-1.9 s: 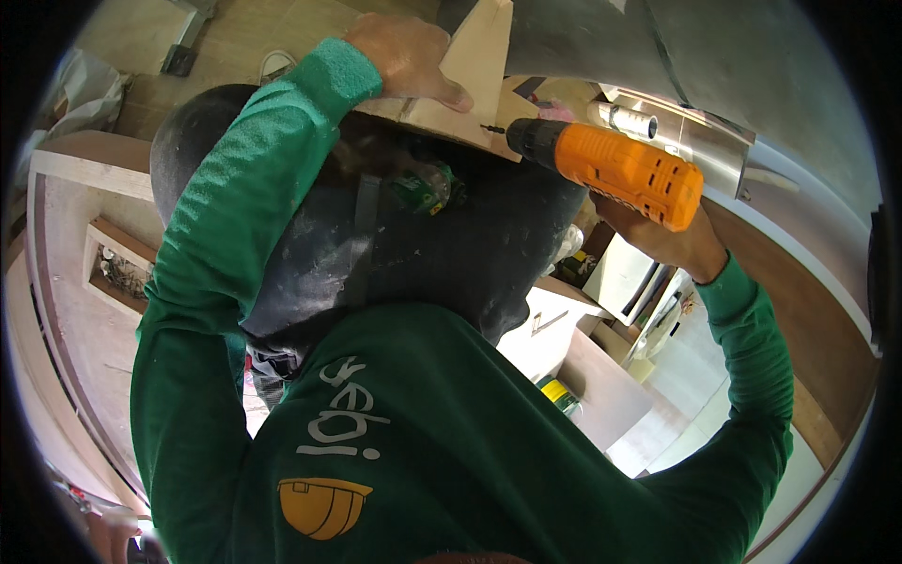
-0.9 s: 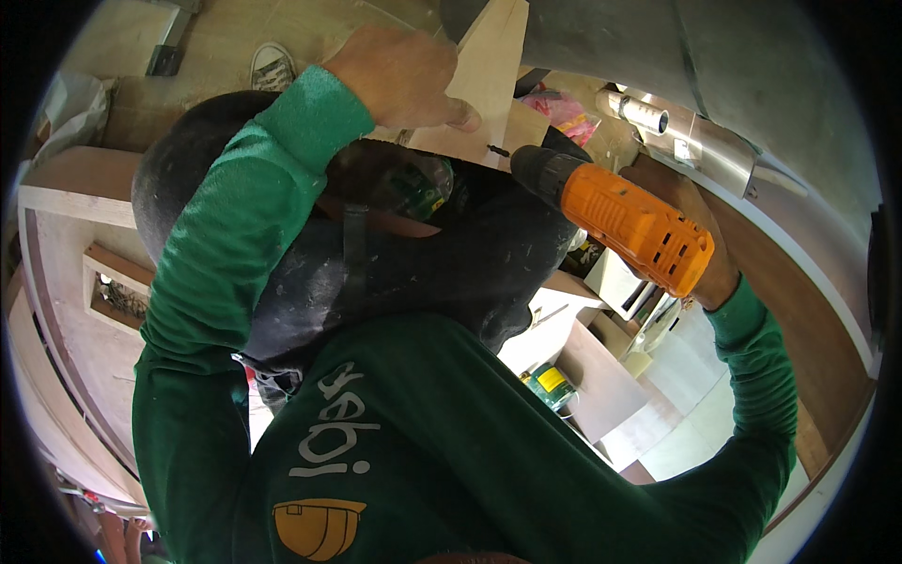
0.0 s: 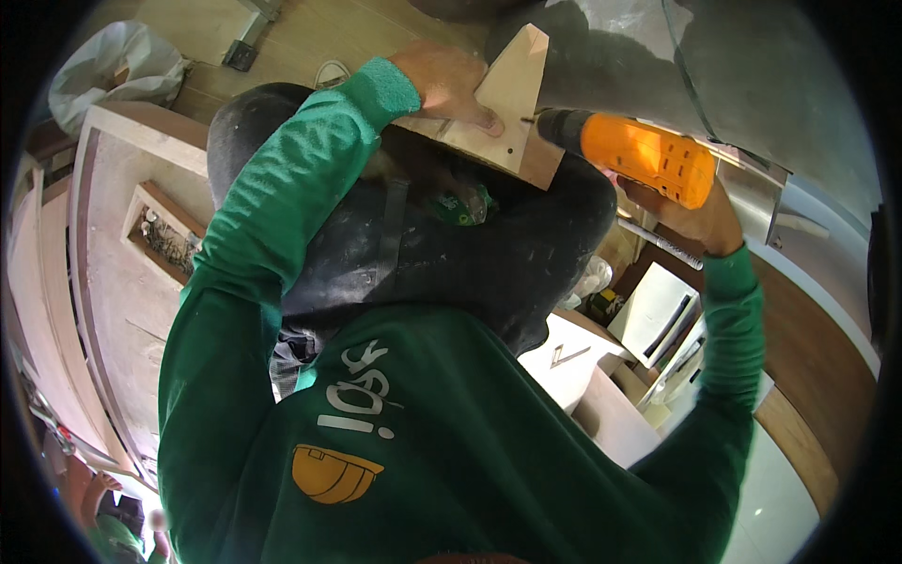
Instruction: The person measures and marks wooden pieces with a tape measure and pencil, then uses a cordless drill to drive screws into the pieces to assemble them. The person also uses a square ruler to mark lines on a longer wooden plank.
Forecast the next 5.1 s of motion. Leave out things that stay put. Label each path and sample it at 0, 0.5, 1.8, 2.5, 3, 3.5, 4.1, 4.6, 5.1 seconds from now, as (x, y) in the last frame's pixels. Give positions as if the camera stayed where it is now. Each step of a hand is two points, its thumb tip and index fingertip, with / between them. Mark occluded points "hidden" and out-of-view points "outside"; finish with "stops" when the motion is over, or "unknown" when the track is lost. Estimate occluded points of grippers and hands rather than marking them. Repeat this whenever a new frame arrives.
orange cordless drill: (634, 152) (644, 219) (621, 216) (612, 217) (594, 228) (598, 220) (619, 206) (621, 207) (612, 189)
plywood tray with tapered end pieces: (493, 127) (467, 120) (467, 120) (467, 120) (467, 120) (467, 120) (476, 126) (478, 131) (467, 121)
left hand: (493, 133)/(468, 89) (297, 133)/(262, 80) (149, 222)/(143, 222) (149, 189)/(149, 179) (389, 50)/(402, 47) (349, 68)/(347, 57) (435, 151)/(445, 66) (432, 152)/(459, 80) (435, 145)/(435, 113)
right hand: (629, 193)/(627, 149) (611, 216)/(616, 209) (601, 215)/(619, 200) (593, 227)/(614, 212) (581, 236)/(604, 226) (586, 229)/(606, 213) (593, 211)/(605, 202) (592, 211)/(602, 200) (584, 195)/(591, 181)

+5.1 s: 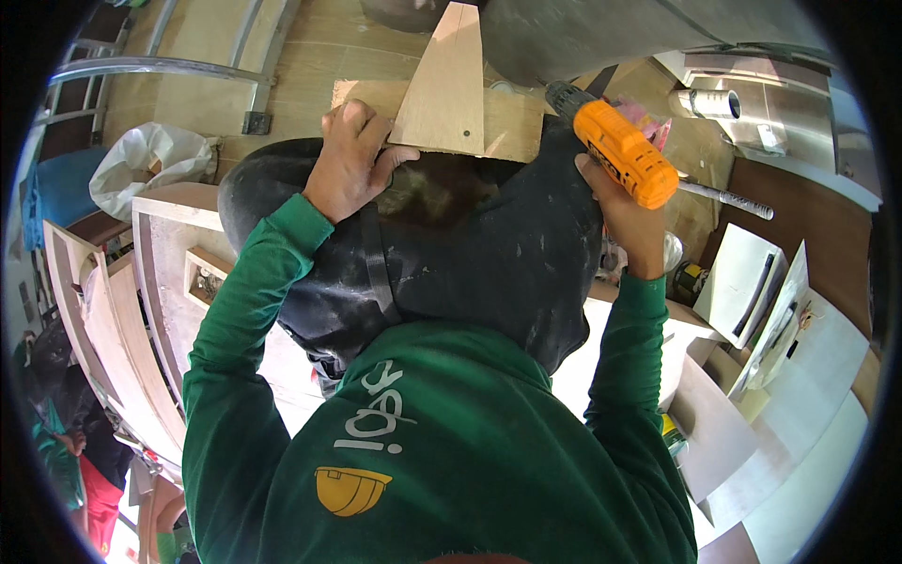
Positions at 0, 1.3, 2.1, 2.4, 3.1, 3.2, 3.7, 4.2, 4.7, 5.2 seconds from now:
orange cordless drill: (617, 147) (614, 150) (611, 156) (609, 152) (620, 148) (622, 162) (581, 166) (542, 129) (539, 104) (547, 98)
small dark screw: hidden hidden hidden hidden (400, 97) (406, 94) (419, 107) (420, 112) (422, 111) (430, 112)
left hand: (410, 158)/(394, 129) (397, 162)/(387, 136) (395, 158)/(391, 141) (386, 158)/(373, 126) (405, 119)/(406, 96) (405, 101)/(405, 87) (419, 116)/(416, 100) (419, 123)/(415, 110) (426, 121)/(421, 107) (429, 120)/(426, 103)
right hand: (583, 163)/(594, 145) (584, 163)/(596, 148) (577, 175)/(601, 156) (578, 167)/(598, 148) (585, 168)/(597, 150) (586, 177)/(600, 157) (541, 205)/(556, 165) (514, 189)/(512, 147) (519, 164)/(518, 134) (534, 159)/(526, 125)

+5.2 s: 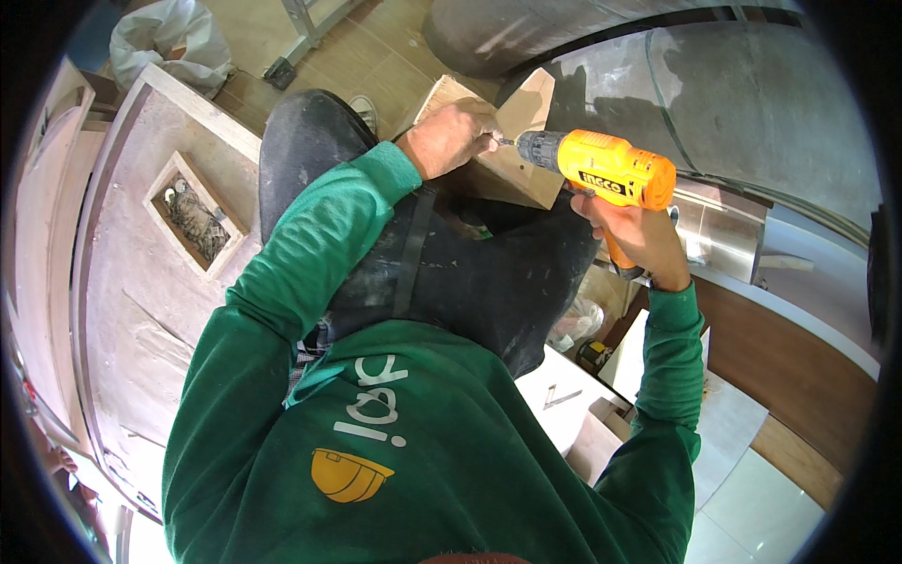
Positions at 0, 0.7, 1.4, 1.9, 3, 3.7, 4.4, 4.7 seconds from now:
orange cordless drill: (606, 169) (592, 148) (587, 139) (588, 141) (606, 189) (589, 210) (620, 241) (624, 240)
left hand: (492, 145)/(497, 132) (484, 139)/(494, 131) (492, 151)/(496, 137) (495, 149)/(495, 138) (521, 135)/(491, 123) (525, 140)/(500, 128) (226, 130)/(224, 114) (156, 238)/(153, 235)
right hand: (585, 203)/(580, 180) (578, 184)/(574, 160) (579, 179)/(576, 159) (583, 187)/(578, 159) (600, 219)/(592, 169) (594, 185)/(599, 163) (590, 240)/(596, 236) (595, 243)/(599, 239)

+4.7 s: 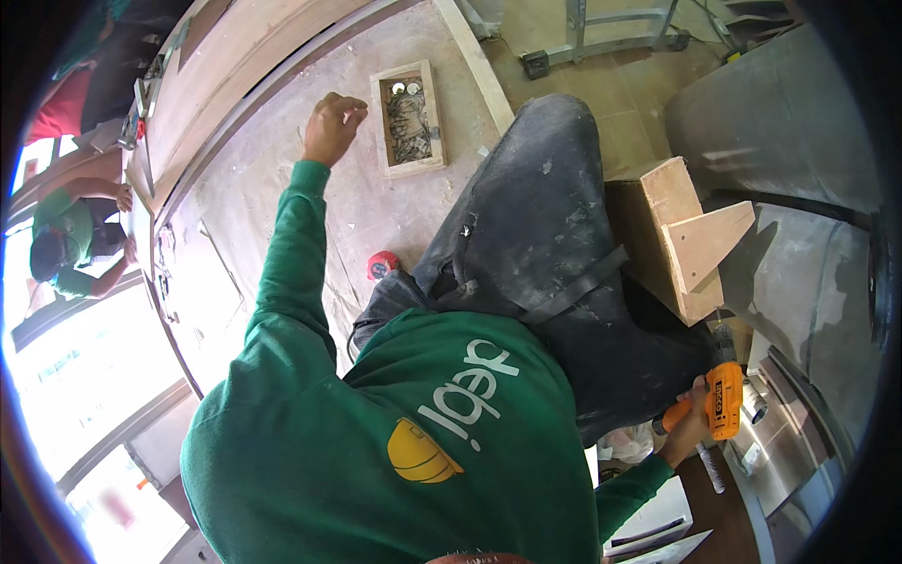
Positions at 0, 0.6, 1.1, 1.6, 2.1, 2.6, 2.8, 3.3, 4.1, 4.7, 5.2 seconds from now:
orange cordless drill: (722, 395) (719, 404) (720, 404) (719, 402) (720, 401) (718, 404) (719, 403) (714, 407) (702, 387) (736, 380) (771, 317)
small dark screw: hidden hidden hidden hidden hidden hidden (387, 95) (432, 87) (693, 213) (691, 222) (699, 232)
left hand: (363, 113)/(362, 108) (389, 104)/(388, 98) (386, 101)/(390, 95) (404, 127)/(406, 121) (386, 108)/(385, 99) (395, 98)/(390, 92) (389, 97)/(389, 92) (419, 82)/(424, 69) (696, 235)/(706, 229) (703, 243)/(706, 235) (703, 245)/(706, 237)
right hand: (700, 380)/(704, 381) (698, 387)/(702, 388) (699, 387)/(705, 387) (699, 387)/(706, 385) (699, 385)/(707, 384) (699, 387)/(701, 391) (699, 387)/(701, 390) (694, 387)/(695, 390) (680, 379)/(690, 376) (711, 378)/(722, 373) (740, 328)/(740, 321)

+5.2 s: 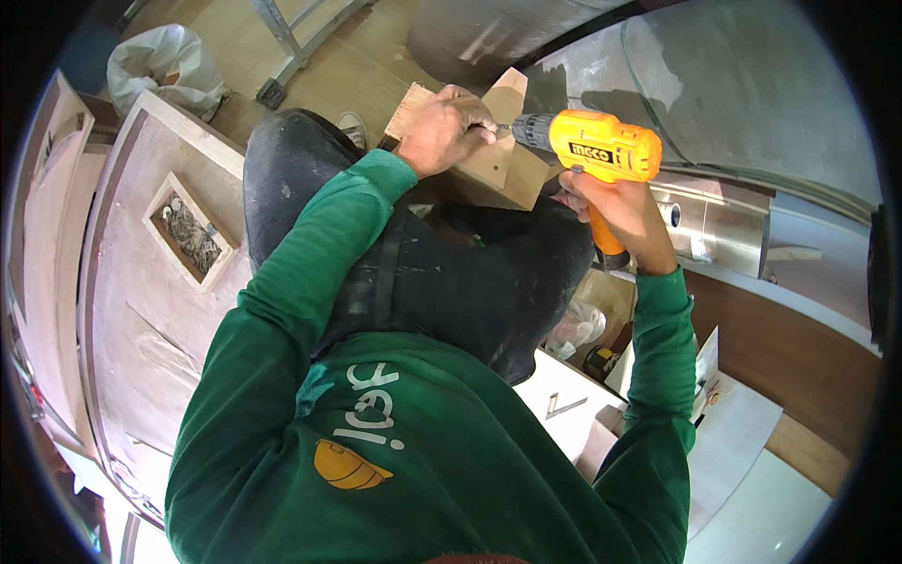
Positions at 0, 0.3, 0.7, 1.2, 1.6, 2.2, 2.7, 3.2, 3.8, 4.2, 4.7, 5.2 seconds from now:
orange cordless drill: (596, 147) (588, 137) (585, 137) (557, 100) (538, 90) (540, 90) (501, 46) (502, 60) (518, 65) (622, 204) (557, 403) (520, 395)
plywood tray with tapered end pieces: (472, 149) (472, 149) (472, 149) (472, 149) (472, 149) (474, 151) (482, 161) (486, 165) (479, 162) (463, 153) (451, 140) (468, 140)
left hand: (489, 137)/(488, 128) (488, 138)/(488, 128) (489, 138)/(489, 129) (489, 137)/(490, 127) (489, 138)/(491, 129) (503, 101)/(479, 87) (502, 114)/(475, 123) (503, 113)/(480, 120) (505, 113)/(479, 117) (491, 106)/(469, 105) (506, 85)/(498, 84) (524, 125)/(509, 106)
right hand: (571, 179)/(568, 172) (579, 180)/(574, 173) (580, 182)/(572, 170) (573, 157)/(572, 148) (569, 154)/(572, 150) (573, 156)/(572, 142) (582, 175)/(583, 157) (590, 187)/(586, 161) (583, 172)/(577, 139) (587, 232)/(599, 207) (532, 406)/(546, 408) (499, 406)/(523, 404)

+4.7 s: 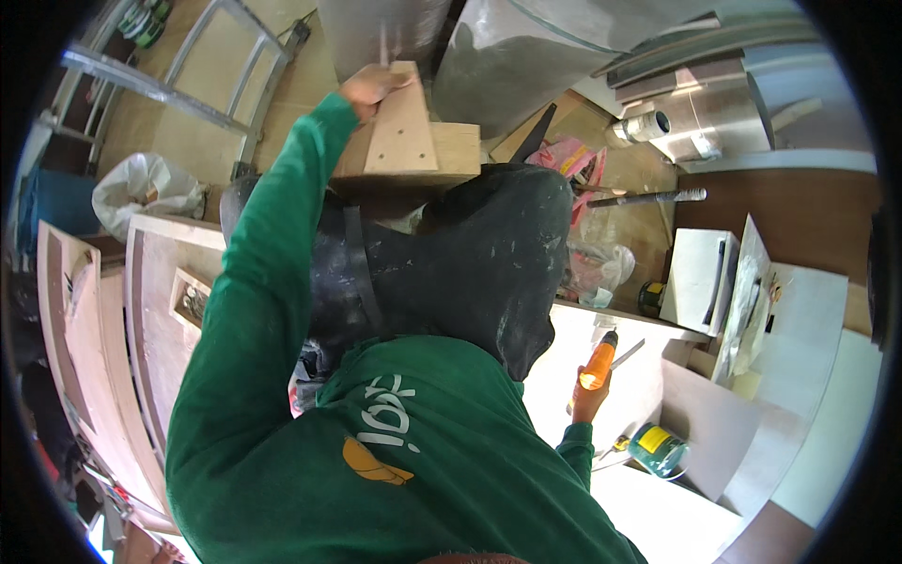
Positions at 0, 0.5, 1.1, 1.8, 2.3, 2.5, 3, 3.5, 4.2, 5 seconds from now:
orange cordless drill: (599, 362) (561, 366) (564, 374) (586, 342) stops
plywood tray with tapered end pieces: (406, 147) (412, 140) (392, 140) (373, 153) stops
long wooden plank: (519, 141) (519, 141) (519, 141) (519, 141) (519, 141) (519, 141) (519, 141) (519, 141) (519, 141) (540, 160)
left hand: (425, 78)/(424, 80) (447, 104)/(430, 94) (479, 133)/(462, 123) (379, 119)/(372, 113) (309, 149)/(303, 148) (313, 139)/(310, 135) (310, 143)/(301, 144) (310, 147)/(299, 146) (297, 152)/(284, 153) (312, 144)/(299, 145)
right hand: (582, 374)/(599, 373) (551, 384)/(576, 375) (548, 397)/(578, 377) (590, 320)/(616, 305) (540, 189)/(564, 173) (532, 182)/(551, 174) (533, 185)/(550, 177) (562, 178)/(564, 169) (496, 190)/(509, 177) (520, 180)/(520, 179)

